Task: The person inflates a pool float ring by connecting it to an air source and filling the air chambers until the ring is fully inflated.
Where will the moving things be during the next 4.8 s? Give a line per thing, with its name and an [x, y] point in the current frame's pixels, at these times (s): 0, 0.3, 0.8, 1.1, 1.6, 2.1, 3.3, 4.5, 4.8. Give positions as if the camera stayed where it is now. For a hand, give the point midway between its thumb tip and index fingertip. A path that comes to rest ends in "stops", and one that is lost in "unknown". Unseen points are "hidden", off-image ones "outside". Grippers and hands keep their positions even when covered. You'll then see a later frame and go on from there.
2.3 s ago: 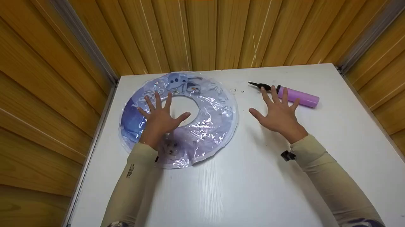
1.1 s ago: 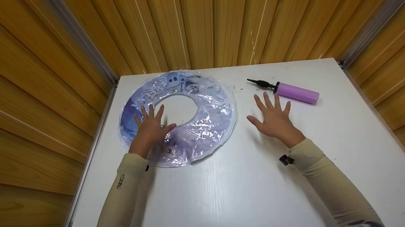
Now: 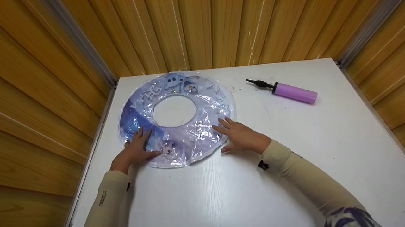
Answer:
right hand: [221, 141] [220, 142] [220, 141] [221, 141] [221, 140] [221, 139] [220, 115] stops

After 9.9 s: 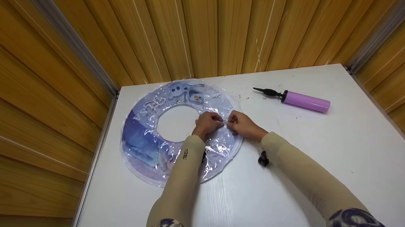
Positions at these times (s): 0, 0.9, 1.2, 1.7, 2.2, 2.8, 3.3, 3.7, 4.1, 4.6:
left hand: [226, 125] [225, 125] [226, 125] [226, 125] [226, 125] [227, 128] [226, 134] [227, 131] stops
right hand: [232, 126] [231, 126] [231, 126] [232, 127] [232, 127] [236, 123] [254, 110] [270, 96] [275, 92] [276, 92]

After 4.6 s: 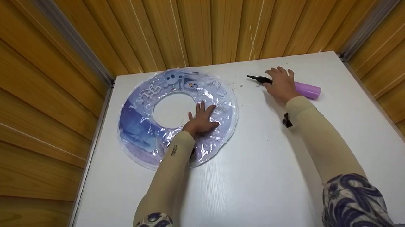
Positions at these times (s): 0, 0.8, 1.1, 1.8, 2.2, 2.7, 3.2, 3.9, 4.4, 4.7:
purple hand pump with black nozzle: [290, 86] [289, 87] [289, 89] [283, 95] [274, 100] [263, 106] [263, 110] [264, 107] [263, 107] [263, 104]
right hand: [268, 79] [270, 83] [269, 86] [263, 93] [253, 100] [244, 107] [244, 110] [245, 110] [243, 108] [241, 107]

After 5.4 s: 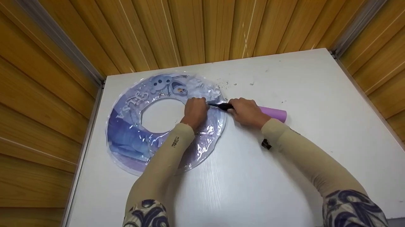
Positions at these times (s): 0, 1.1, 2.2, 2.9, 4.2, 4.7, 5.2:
purple hand pump with black nozzle: [252, 110] [249, 108] [251, 108] [256, 112] [285, 84] [267, 88] [261, 90]
left hand: [208, 108] [209, 107] [213, 109] [217, 105] [237, 99] stops
right hand: [232, 111] [229, 111] [230, 109] [254, 115] [316, 71] [297, 78] [296, 78]

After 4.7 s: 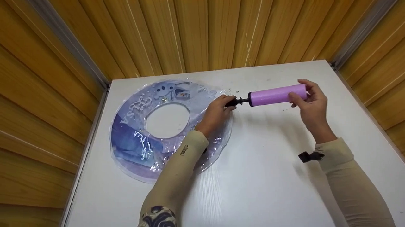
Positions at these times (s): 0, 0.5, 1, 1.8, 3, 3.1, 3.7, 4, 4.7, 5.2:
purple hand pump with black nozzle: [269, 97] [263, 98] [284, 88] [264, 96] [273, 93] [263, 96] [271, 91] [270, 91] [270, 93] [261, 98]
right hand: [297, 88] [296, 88] [315, 76] [294, 87] [303, 84] [291, 90] [302, 80] [302, 81] [300, 85] [290, 90]

